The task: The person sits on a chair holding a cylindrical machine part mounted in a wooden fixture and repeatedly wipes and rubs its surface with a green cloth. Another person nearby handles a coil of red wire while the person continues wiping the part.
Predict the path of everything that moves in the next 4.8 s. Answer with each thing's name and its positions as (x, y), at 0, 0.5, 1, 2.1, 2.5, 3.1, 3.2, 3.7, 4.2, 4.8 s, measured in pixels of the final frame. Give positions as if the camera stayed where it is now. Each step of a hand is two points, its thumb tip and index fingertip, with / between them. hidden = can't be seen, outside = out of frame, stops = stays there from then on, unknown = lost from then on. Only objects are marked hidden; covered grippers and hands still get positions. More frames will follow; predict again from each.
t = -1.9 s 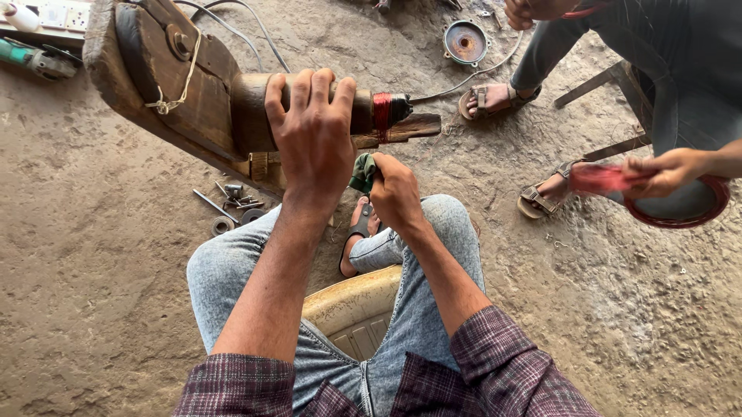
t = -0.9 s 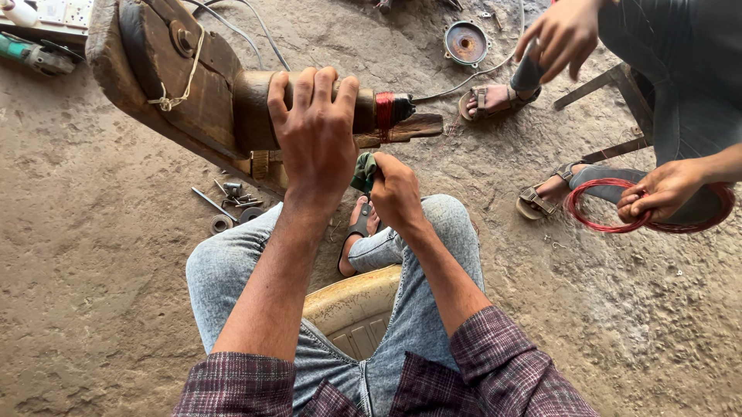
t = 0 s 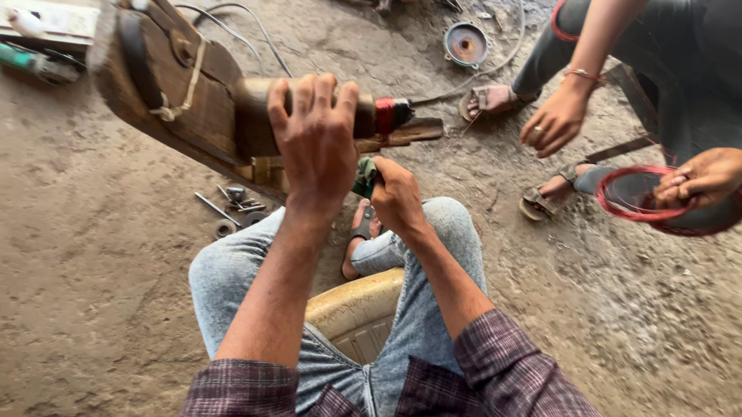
wooden winding fixture with stepped cylinder: (253, 112) (251, 113) (258, 111) (252, 111) (251, 112) (251, 111) (249, 112) (260, 111) (279, 129) (243, 123)
green cloth: (365, 176) (363, 181) (366, 180) (366, 179) (365, 180) (365, 181) (365, 181) (385, 208) (451, 152) (387, 251)
left hand: (345, 105)/(349, 84) (346, 106)/(355, 84) (356, 103)/(364, 82) (347, 102)/(358, 82) (352, 100)/(358, 83) (348, 99)/(359, 82) (352, 98)/(359, 81) (357, 101)/(364, 79) (371, 124)/(374, 106) (341, 115)/(340, 99)
right hand: (376, 173)/(369, 171) (380, 183)/(367, 183) (374, 174)/(368, 174) (374, 174)/(370, 172) (374, 174)/(368, 173) (373, 173)/(368, 173) (375, 174)/(369, 174) (402, 206)/(395, 195) (494, 144)/(457, 147) (420, 225)/(403, 229)

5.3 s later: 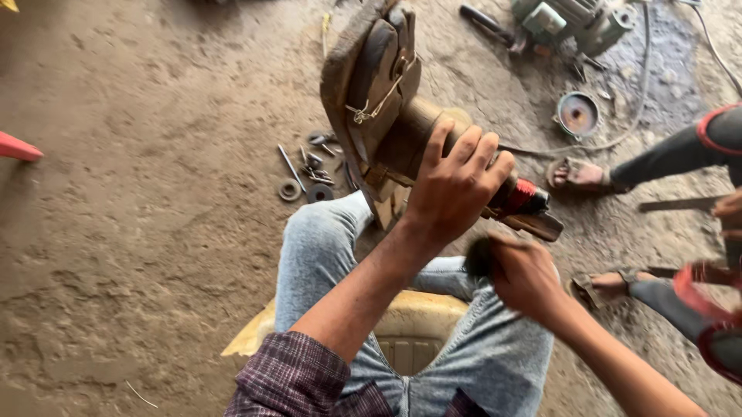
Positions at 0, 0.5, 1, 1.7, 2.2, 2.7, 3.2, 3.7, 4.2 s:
wooden winding fixture with stepped cylinder: (398, 137) (405, 145) (404, 135) (420, 128) (417, 127) (424, 135) (410, 121) (411, 132) (412, 137)
green cloth: (481, 257) (483, 242) (490, 227) (537, 244) (520, 270) (601, 170) (502, 282) (495, 251) (507, 224)
left hand: (496, 172)/(501, 157) (503, 170)/(507, 161) (500, 158)/(503, 147) (519, 150)/(521, 135) (506, 158)/(520, 144) (516, 170)/(526, 153) (509, 141)/(515, 126) (506, 165)/(512, 150) (509, 161)/(511, 151)
right hand: (501, 253)/(496, 246) (497, 236)/(492, 229) (501, 202)/(495, 198) (563, 244)/(548, 237) (534, 267)/(532, 264) (625, 175)/(594, 173) (541, 270)/(522, 264) (515, 238)/(510, 229) (513, 209)/(500, 206)

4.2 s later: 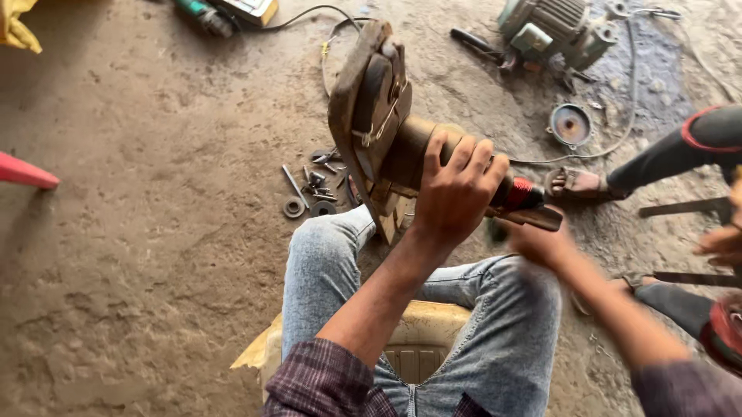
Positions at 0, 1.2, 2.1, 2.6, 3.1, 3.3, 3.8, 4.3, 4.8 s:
wooden winding fixture with stepped cylinder: (402, 151) (403, 150) (397, 146) (413, 153) (417, 158) (409, 153) (458, 163) (438, 160) (452, 159)
green cloth: (497, 229) (544, 145) (492, 274) (527, 230) (567, 181) (570, 183) (576, 187) (572, 166) (544, 166)
left hand: (493, 169)/(494, 160) (490, 169)/(494, 156) (488, 166)/(492, 152) (501, 179)/(506, 165) (504, 185)/(511, 169) (497, 176)/(503, 163) (529, 187)/(537, 155) (513, 169)/(514, 154) (505, 181)/(501, 159)
right hand: (503, 215)/(490, 212) (551, 145)/(534, 144) (513, 267)/(513, 264) (507, 205)/(503, 191) (586, 178)/(563, 171) (517, 202)/(507, 195) (595, 188)/(573, 173) (579, 161)/(561, 157) (565, 160)/(551, 166)

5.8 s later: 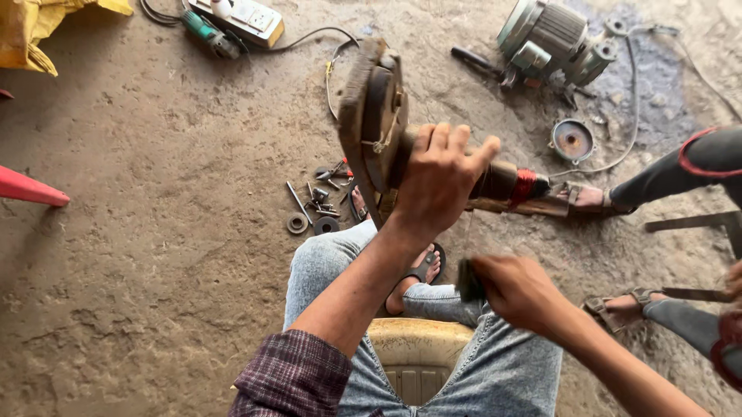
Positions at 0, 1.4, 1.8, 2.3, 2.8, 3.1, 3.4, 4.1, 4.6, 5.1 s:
wooden winding fixture with stepped cylinder: (408, 160) (436, 169) (408, 157) (402, 152) (407, 160) (413, 184) (412, 171) (411, 182) (422, 182) (414, 182)
green cloth: (471, 280) (592, 136) (505, 252) (468, 279) (456, 292) (508, 161) (519, 261) (527, 149) (568, 125) (566, 163)
left hand: (473, 167)/(495, 140) (490, 191)/(499, 169) (470, 173)/(476, 148) (465, 162)/(470, 142) (466, 175)/(478, 152) (474, 204)/(486, 179) (466, 190)/(481, 166) (472, 203)/(486, 177) (481, 204)/(496, 178) (472, 204)/(488, 178)
right hand: (488, 269)/(473, 264) (605, 150)/(581, 150) (528, 245)/(505, 245) (487, 263)/(477, 269) (480, 275)/(458, 276) (508, 162)/(500, 166) (540, 246)/(517, 247) (536, 155)/(519, 150) (569, 148)/(554, 143) (588, 170)/(555, 172)

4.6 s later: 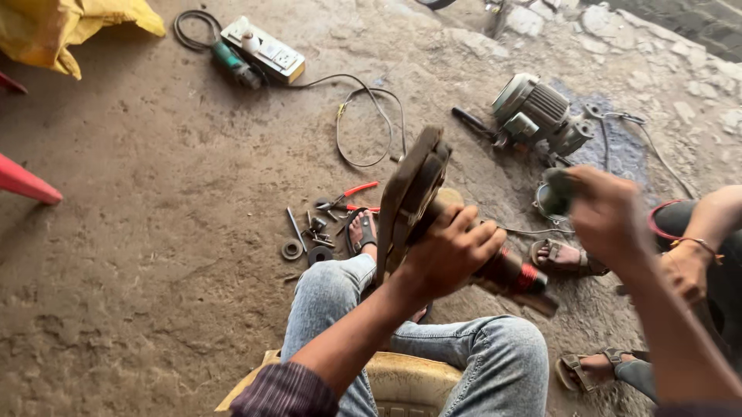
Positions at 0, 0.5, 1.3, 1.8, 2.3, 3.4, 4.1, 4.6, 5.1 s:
wooden winding fixture with stepped cylinder: (431, 225) (424, 224) (420, 222) (432, 223) (444, 235) (440, 212) (465, 242) (446, 215) (442, 242)
green cloth: (559, 191) (558, 223) (468, 291) (499, 257) (530, 223) (484, 302) (570, 222) (479, 326) (535, 224)
left hand: (483, 250)/(497, 229) (475, 250)/(491, 228) (472, 253)/(486, 227) (479, 246)/(493, 226) (494, 260)/(507, 238) (491, 229)/(501, 208) (510, 269)/(526, 246) (496, 230)/(507, 210) (492, 270)/(507, 248)
right hand: (559, 210)/(546, 205) (576, 230)/(549, 229) (468, 269)/(466, 271) (490, 254)/(487, 252) (528, 236)/(526, 236) (492, 299)/(492, 294) (586, 218)/(566, 213) (489, 318)/(486, 323) (543, 219)/(525, 213)

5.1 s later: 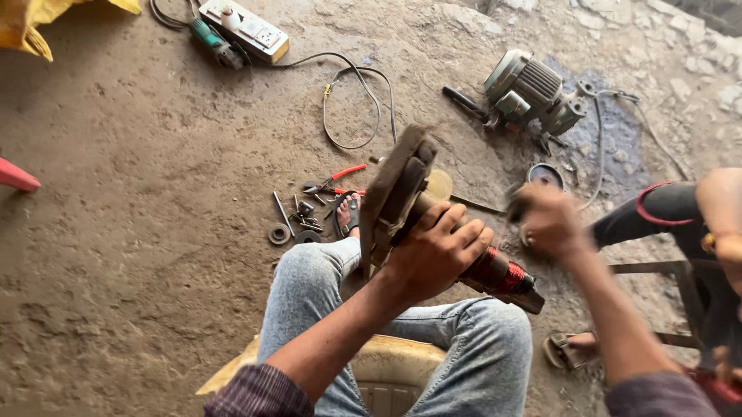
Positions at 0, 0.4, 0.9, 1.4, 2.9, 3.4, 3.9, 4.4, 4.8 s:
wooden winding fixture with stepped cylinder: (420, 222) (419, 195) (403, 197) (411, 211) (422, 218) (414, 215) (415, 227) (411, 211) (418, 225)
green cloth: (517, 204) (488, 305) (442, 310) (460, 283) (516, 298) (451, 299) (495, 230) (477, 310) (504, 269)
left hand: (470, 251)/(485, 228) (469, 222)/(484, 201) (456, 215)/(468, 194) (465, 234)/(478, 211) (478, 241)/(490, 216) (472, 231)/(483, 208) (470, 252)/(485, 229) (467, 235)/(482, 206) (475, 254)/(489, 231)
right hand: (525, 198)/(507, 192) (517, 306)/(497, 300) (455, 310)/(453, 304) (455, 288)/(446, 279) (542, 303)/(520, 299) (460, 297)/(459, 295) (492, 231)/(483, 220) (495, 306)/(483, 294) (472, 265)/(464, 259)

